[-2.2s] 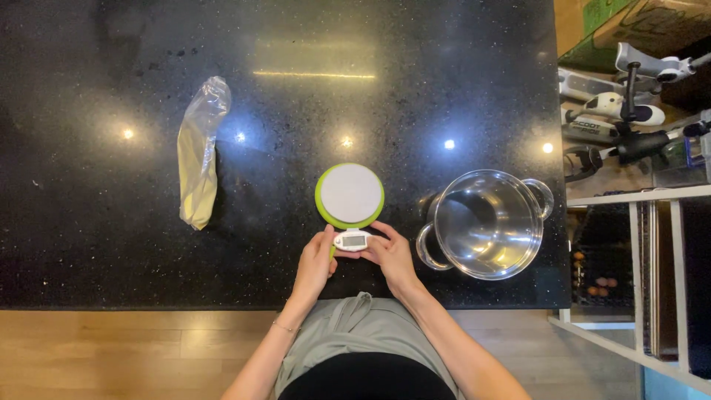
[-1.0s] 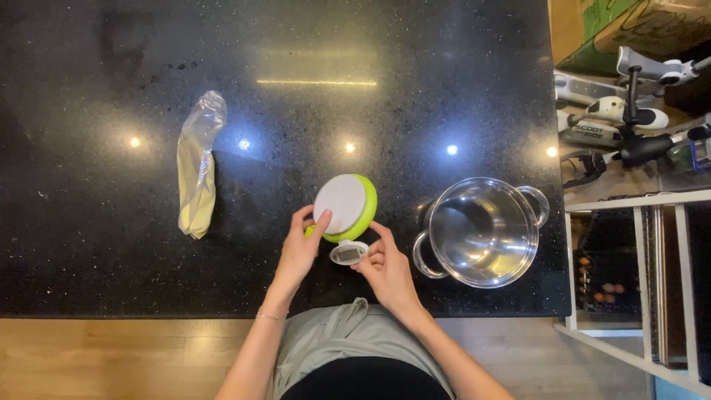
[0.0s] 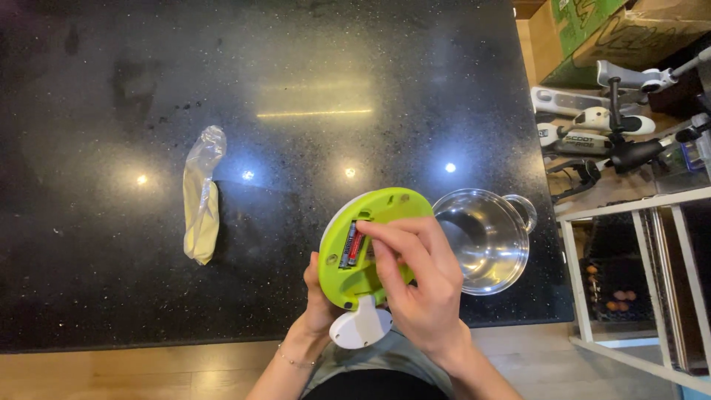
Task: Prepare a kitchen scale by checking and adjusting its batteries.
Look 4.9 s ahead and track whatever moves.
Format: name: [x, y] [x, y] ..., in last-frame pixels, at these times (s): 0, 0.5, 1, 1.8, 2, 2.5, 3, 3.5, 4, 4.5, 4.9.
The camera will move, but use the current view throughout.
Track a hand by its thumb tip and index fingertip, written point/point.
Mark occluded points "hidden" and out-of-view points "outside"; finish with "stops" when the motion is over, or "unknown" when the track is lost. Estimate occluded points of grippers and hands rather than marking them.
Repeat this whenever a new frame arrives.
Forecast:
green and white kitchen scale: [372, 253] [373, 254] [375, 250] [383, 249] [382, 248] [350, 248] [342, 242] [323, 245] [355, 241] [351, 231] [350, 240]
green battery cover: hidden hidden hidden hidden hidden hidden [341, 248] [353, 249] [364, 249] [352, 249] [342, 241]
red AAA battery: [348, 244] [358, 243] [354, 257] [454, 225] [436, 236] [398, 258] [404, 275] [400, 271] [411, 248] [401, 253] [383, 245]
left hand: [307, 254]/[374, 242] [316, 252]/[372, 242] [310, 256]/[368, 240] [315, 254]/[393, 251] [324, 259]/[393, 246] [325, 300]/[347, 221] [348, 307]/[312, 200] [313, 302]/[316, 232] [345, 293]/[333, 198] [360, 281]/[324, 195] [305, 238]/[345, 232]
right hand: [378, 242]/[370, 224] [369, 251]/[383, 240] [352, 270]/[379, 248] [452, 234]/[459, 213] [423, 253]/[406, 240] [357, 277]/[372, 257] [364, 281]/[363, 261] [347, 277]/[354, 263] [366, 263]/[375, 248] [369, 247]/[369, 240] [356, 242]/[357, 229]

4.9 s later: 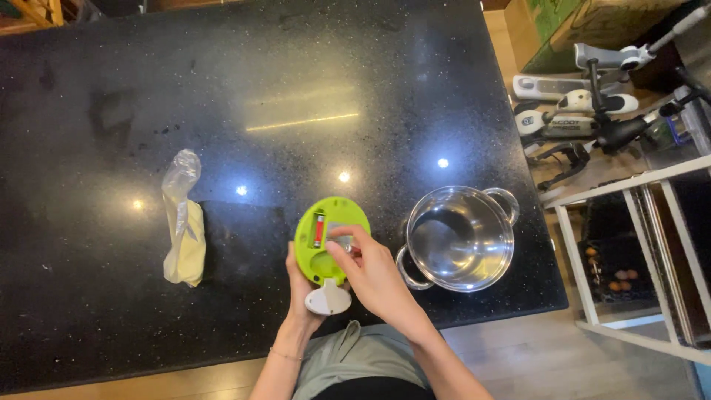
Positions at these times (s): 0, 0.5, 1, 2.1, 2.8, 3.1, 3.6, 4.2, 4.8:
green and white kitchen scale: [331, 246] [350, 247] [353, 251] [338, 238] [340, 238] [326, 249] [332, 291] stops
green battery cover: [299, 251] [299, 244] [300, 239] [286, 243] stops
red AAA battery: [354, 249] [374, 273] [386, 288] [382, 232] stops
red AAA battery: [319, 231] [319, 231] [319, 231] [306, 204] [319, 213] [317, 220] [314, 234] [310, 253] [312, 263]
left hand: [286, 248]/[327, 239] [311, 257]/[317, 260] [330, 248]/[320, 237] [333, 221]/[327, 219] [335, 220]/[330, 217] [340, 242]/[339, 228] [336, 282]/[337, 258] [325, 280]/[321, 275] [334, 279]/[330, 270]
right hand: [331, 248]/[332, 235] [343, 263]/[351, 258] [386, 295]/[390, 290] [348, 252]/[352, 222] [349, 252]/[355, 224] [354, 257]/[364, 231] [356, 275]/[360, 265] [403, 275]/[403, 264] [360, 276]/[357, 259]

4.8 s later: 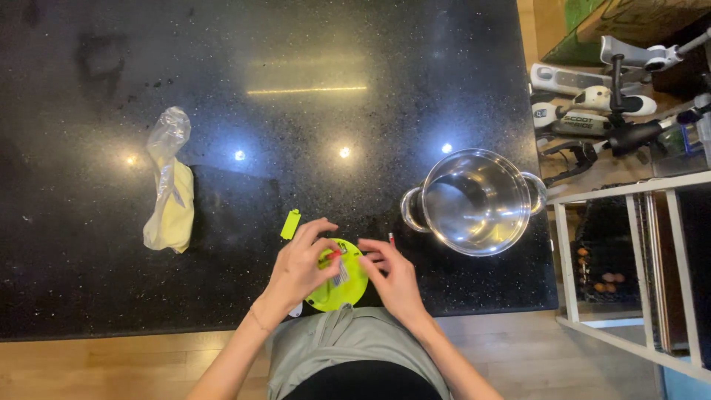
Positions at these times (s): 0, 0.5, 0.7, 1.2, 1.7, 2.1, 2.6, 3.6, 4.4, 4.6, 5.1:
green and white kitchen scale: [333, 276] [336, 274] [336, 242] [364, 201] [369, 207] [372, 217] [276, 199] [319, 206] [387, 208] [388, 210] [382, 208]
red AAA battery: [391, 240] hidden hidden hidden hidden hidden [383, 244] [394, 234] [410, 234] [400, 221] [362, 197]
red AAA battery: [334, 254] [370, 236] [372, 239] [334, 201] [340, 195] [337, 203] [235, 193] [289, 194] [355, 194] stops
left hand: [335, 261]/[332, 252] [328, 249]/[326, 236] [320, 225]/[312, 209] [309, 199]/[334, 183] [334, 212]/[332, 178] [338, 219]/[334, 188] [232, 204]/[234, 179] [285, 206]/[275, 180] [350, 208]/[343, 175] stops
right hand: [362, 262]/[361, 244] [379, 244]/[377, 233] [385, 250]/[384, 235] [346, 223]/[344, 207] [350, 227]/[345, 202] [351, 235]/[340, 211] [372, 245]/[387, 226] [392, 249]/[394, 233] [414, 238]/[454, 209] [397, 228]/[426, 208] [368, 197]/[378, 181]

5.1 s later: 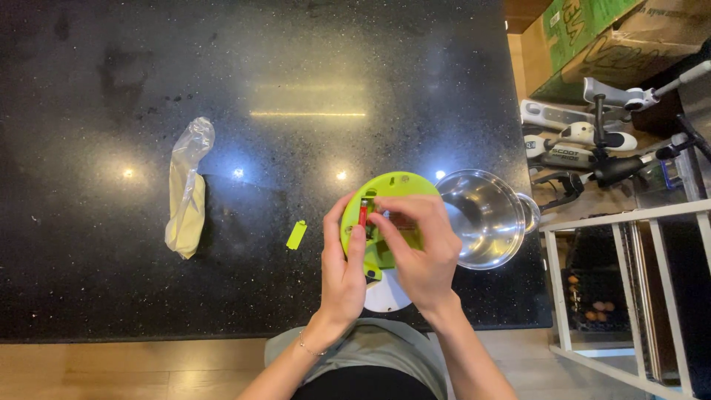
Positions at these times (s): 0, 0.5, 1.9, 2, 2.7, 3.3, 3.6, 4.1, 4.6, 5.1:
green and white kitchen scale: [389, 228] [378, 236] [356, 221] [356, 224] [356, 225] [356, 225] [356, 225] [356, 225] [356, 225] [359, 217]
green battery cover: [297, 234] [297, 234] [297, 234] [297, 234] [297, 234] [297, 234] [297, 234] [295, 251] [299, 241] [286, 241]
red AAA battery: [371, 217] [357, 226] hidden hidden hidden hidden hidden hidden hidden hidden
left hand: [357, 227]/[352, 196] [350, 233]/[340, 203] [351, 294]/[356, 272] [354, 298]/[360, 271] [350, 293]/[353, 278] [336, 280]/[338, 271] [326, 255]/[327, 250] [310, 247]/[295, 232] [303, 236]/[301, 226] [279, 234]/[276, 226]
right hand: [377, 217]/[388, 202] [370, 238]/[361, 212] [379, 199]/[382, 193] [380, 209]/[384, 198] [377, 284]/[372, 264] [383, 251]/[386, 234] [523, 265]/[556, 261] [568, 256]/[578, 251] [392, 227]/[395, 209] [333, 231]/[371, 181]

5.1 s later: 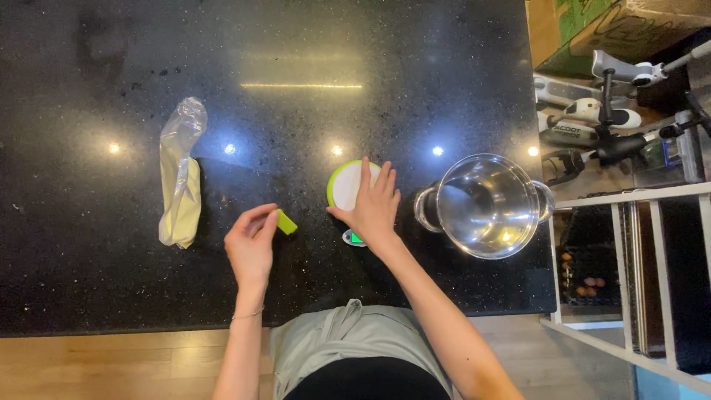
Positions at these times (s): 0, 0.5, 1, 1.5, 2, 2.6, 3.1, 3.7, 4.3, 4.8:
green and white kitchen scale: [357, 197] [365, 191] [417, 200] [406, 209] [407, 213] [380, 197] [359, 183] [391, 207] stops
green battery cover: [284, 222] [281, 208] [349, 206] [359, 206] [360, 212] hidden hidden hidden hidden hidden
stainless steel pot: [487, 207] [487, 207] [487, 207] [487, 207] [487, 207] [487, 207] [487, 207] [472, 203] [380, 159] [367, 163]
left hand: [274, 215]/[271, 207] [261, 201]/[256, 185] [326, 199]/[316, 180] [345, 191]/[344, 173] [345, 197]/[343, 180] [346, 207]/[318, 156] [318, 227]/[313, 210] [362, 260]/[363, 244] [374, 262]/[375, 238] [379, 255]/[378, 220]
right hand: [330, 211]/[369, 159] [372, 184]/[375, 152] [472, 200]/[413, 172] [483, 214]/[414, 179] [485, 220]/[413, 183] [387, 193]/[398, 140] [332, 193]/[365, 152] [491, 244]/[496, 224] [408, 196]/[415, 173] [453, 211]/[447, 201]

